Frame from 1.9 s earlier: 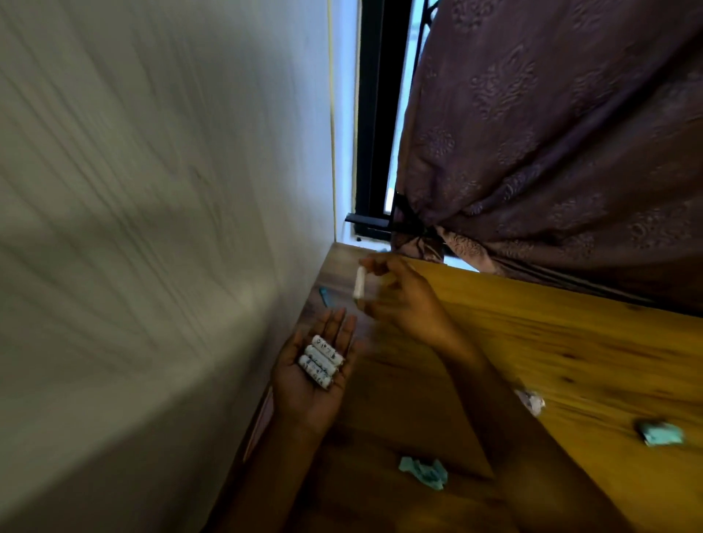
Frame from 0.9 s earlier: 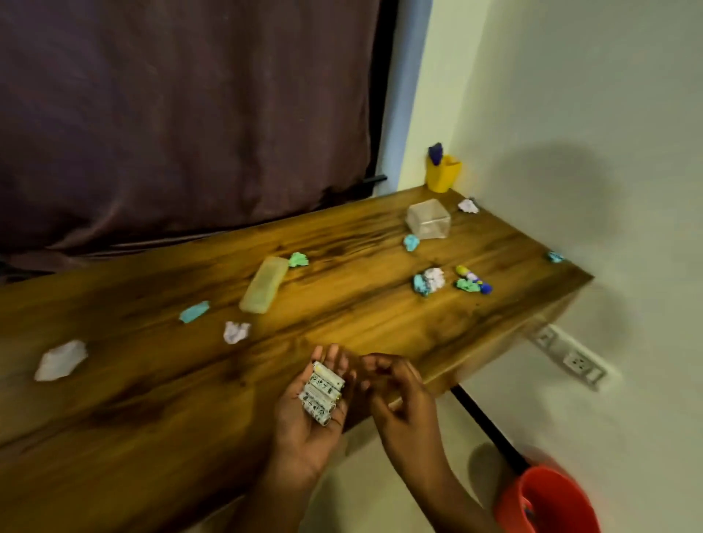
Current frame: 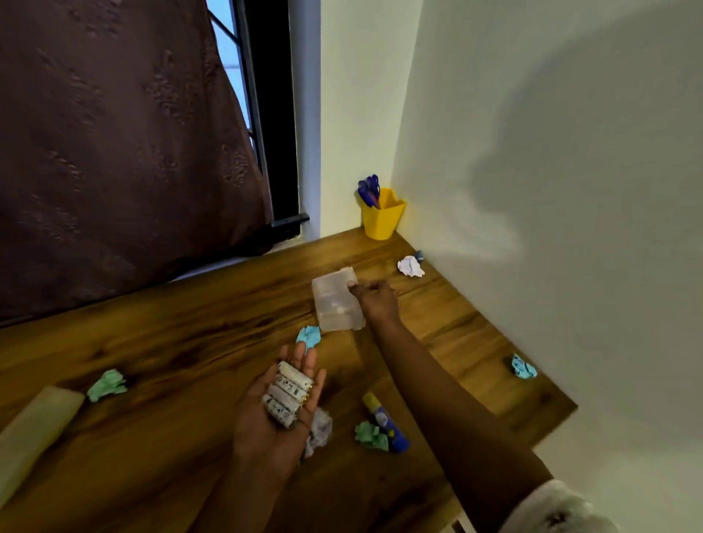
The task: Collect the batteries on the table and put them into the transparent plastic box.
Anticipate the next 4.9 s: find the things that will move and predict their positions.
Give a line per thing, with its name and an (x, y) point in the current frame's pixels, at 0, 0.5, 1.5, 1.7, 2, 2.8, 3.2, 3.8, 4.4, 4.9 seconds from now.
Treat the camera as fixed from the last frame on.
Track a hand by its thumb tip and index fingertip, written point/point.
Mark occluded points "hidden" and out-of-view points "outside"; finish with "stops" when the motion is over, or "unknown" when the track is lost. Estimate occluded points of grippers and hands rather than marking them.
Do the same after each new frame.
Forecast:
white battery: (294, 376) (344, 345) hidden hidden hidden hidden (374, 310) stops
white battery: (289, 389) (351, 351) (381, 335) (374, 338) (371, 334) (398, 280) (379, 309) stops
white battery: (283, 400) (352, 361) (380, 345) (373, 346) (370, 343) (357, 355) (352, 359) (371, 354) (390, 289) (389, 304)
white battery: (279, 412) (355, 369) (383, 353) (376, 354) (373, 350) (359, 365) (353, 369) (372, 373) (356, 361) (358, 357)
transparent plastic box: (337, 300) (395, 293) (409, 288) stops
left hand: (281, 380)/(291, 342) (358, 328)/(343, 311) (385, 307)/(369, 298) (384, 321)/(356, 303) (378, 319)/(358, 299) (325, 328)/(359, 309) (313, 333)/(348, 311) (330, 332)/(376, 305) (312, 330)/(344, 302) (309, 323)/(341, 298)
right hand: (348, 282)/(363, 286) (406, 307)/(400, 294) (395, 283)/(392, 276) (375, 302)/(380, 290) (395, 274)/(392, 276) (398, 281)/(401, 278) (389, 290)/(386, 285) (375, 351)/(365, 334) (392, 291)/(391, 282) (401, 274)/(390, 275)

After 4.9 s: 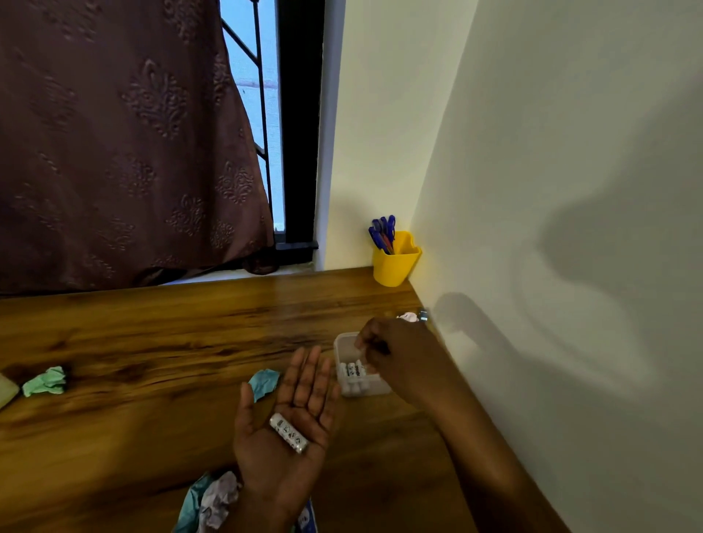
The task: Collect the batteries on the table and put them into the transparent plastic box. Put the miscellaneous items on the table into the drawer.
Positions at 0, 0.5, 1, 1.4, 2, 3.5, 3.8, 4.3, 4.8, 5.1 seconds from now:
white battery: (288, 433) (356, 364) (373, 367) (384, 369) hidden hidden hidden hidden hidden hidden
transparent plastic box: (360, 366) (360, 366) (362, 366) (377, 362) stops
left hand: (246, 375)/(299, 351) (361, 375)/(351, 334) (368, 377)/(340, 329) (380, 378)/(349, 331) (206, 436)/(207, 399) unknown
right hand: (366, 343)/(354, 341) (349, 372)/(348, 360) (371, 349)/(371, 342) (407, 361)/(404, 339) (253, 432)/(257, 405) outside outside unknown

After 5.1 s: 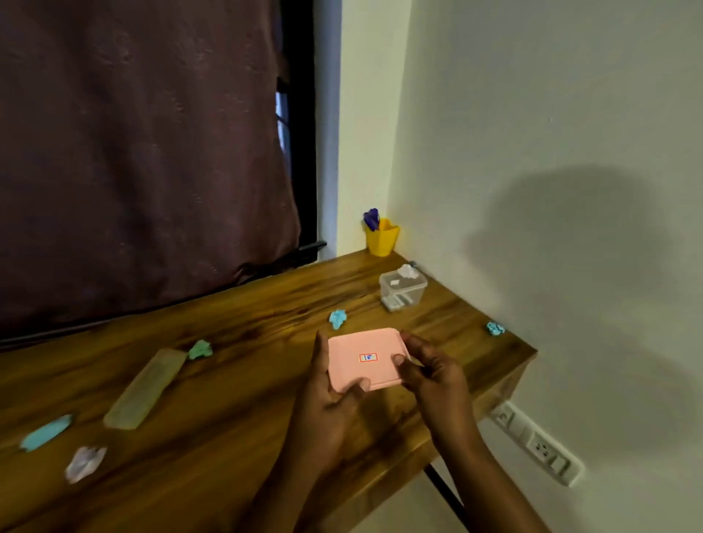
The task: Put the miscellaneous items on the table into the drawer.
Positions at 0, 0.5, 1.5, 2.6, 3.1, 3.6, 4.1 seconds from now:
transparent plastic box: (403, 289) (405, 290) (408, 291) (404, 301) (334, 344) outside outside
pink plastic lid: (368, 359) (412, 271) (408, 272) (403, 283) (330, 319) outside outside
left hand: (368, 379)/(323, 328) (422, 276)/(382, 260) (404, 266)/(370, 254) (391, 282)/(373, 279) (316, 331)/(298, 311) outside outside
right hand: (395, 357)/(399, 332) (431, 269)/(427, 259) (419, 255)/(416, 249) (414, 273)/(412, 267) (342, 310)/(337, 295) outside outside

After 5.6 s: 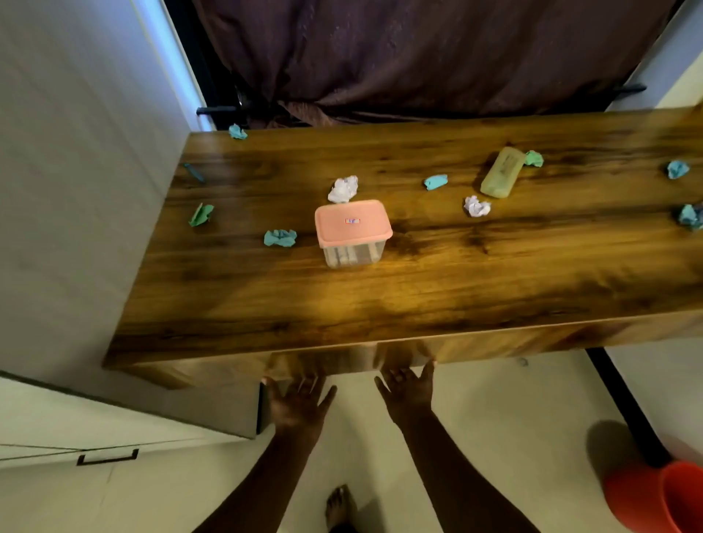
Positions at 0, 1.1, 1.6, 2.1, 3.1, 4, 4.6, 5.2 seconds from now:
transparent plastic box: (354, 247) (354, 247) (354, 247) (354, 247) (425, 320) (547, 469) (557, 468) (574, 475)
pink plastic lid: (353, 222) (353, 222) (353, 222) (353, 222) (420, 286) (533, 443) (536, 438) (544, 442)
wooden drawer: (351, 358) (390, 424) (398, 472) (394, 479) stops
left hand: (271, 375)/(309, 364) (373, 466)/(346, 418) outside/(354, 507) (405, 530)/(356, 441) (405, 305)/(385, 282) (533, 505)/(479, 460) (514, 521)/(481, 485) (534, 518)/(482, 461)
right hand: (428, 361)/(395, 363) (418, 466)/(424, 409) outside/(443, 502) (429, 485)/(430, 420) (447, 293)/(445, 275) (568, 468)/(570, 419) (540, 480)/(514, 428) (595, 456)/(567, 415)

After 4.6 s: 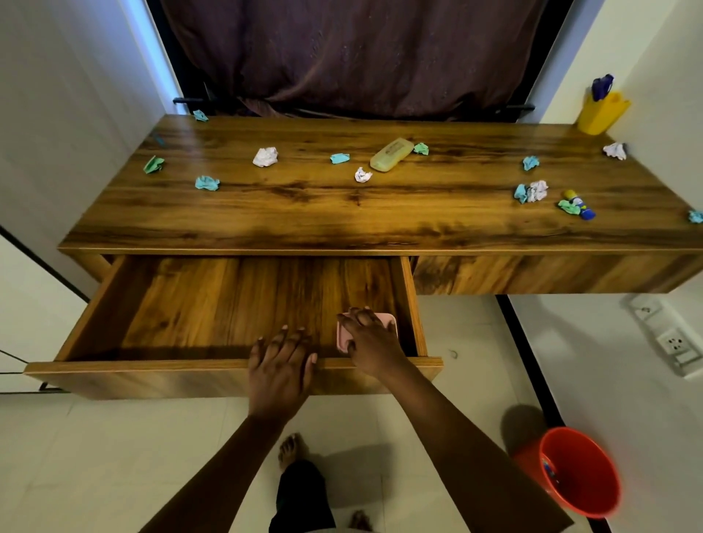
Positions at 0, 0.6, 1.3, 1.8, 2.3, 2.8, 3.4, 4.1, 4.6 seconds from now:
pink plastic lid: (366, 331) (373, 335) hidden hidden (379, 344) stops
translucent yellow case: (391, 154) (391, 154) (393, 155) (397, 173) (363, 281) (360, 319) (365, 323) stops
left hand: (312, 354)/(306, 343) (316, 342)/(309, 328) (393, 169)/(372, 143) (390, 178)/(381, 156) (337, 293)/(342, 251) (338, 329)/(341, 301) (338, 344)/(337, 322) (496, 230)/(491, 216) (509, 211)/(499, 191)
right hand: (350, 345)/(338, 311) (386, 328)/(375, 303) (411, 153)/(411, 146) (411, 163)/(407, 141) (384, 282)/(370, 250) (387, 301)/(369, 300) (400, 328)/(393, 312) (564, 239)/(564, 228) (592, 212)/(594, 203)

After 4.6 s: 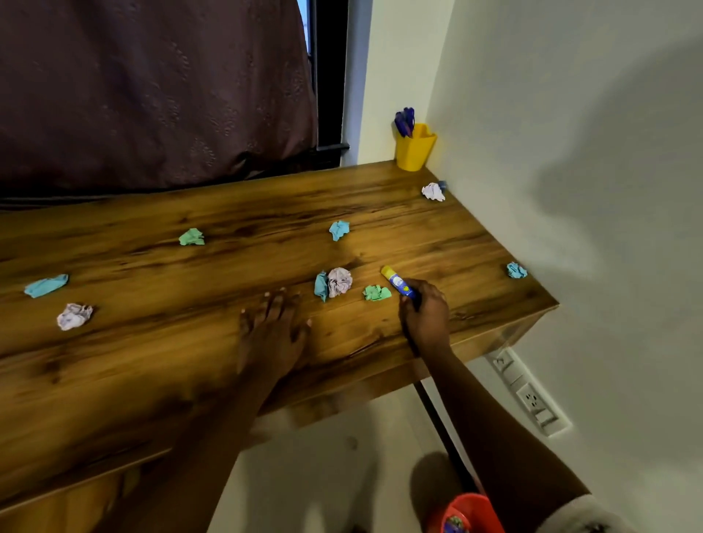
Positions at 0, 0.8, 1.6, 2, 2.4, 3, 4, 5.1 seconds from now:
blue and yellow glue stick: (398, 282) outside outside outside outside stops
left hand: (307, 319)/(295, 289) outside/(49, 528) outside outside outside outside outside outside
right hand: (407, 296)/(408, 282) outside outside outside outside outside outside outside

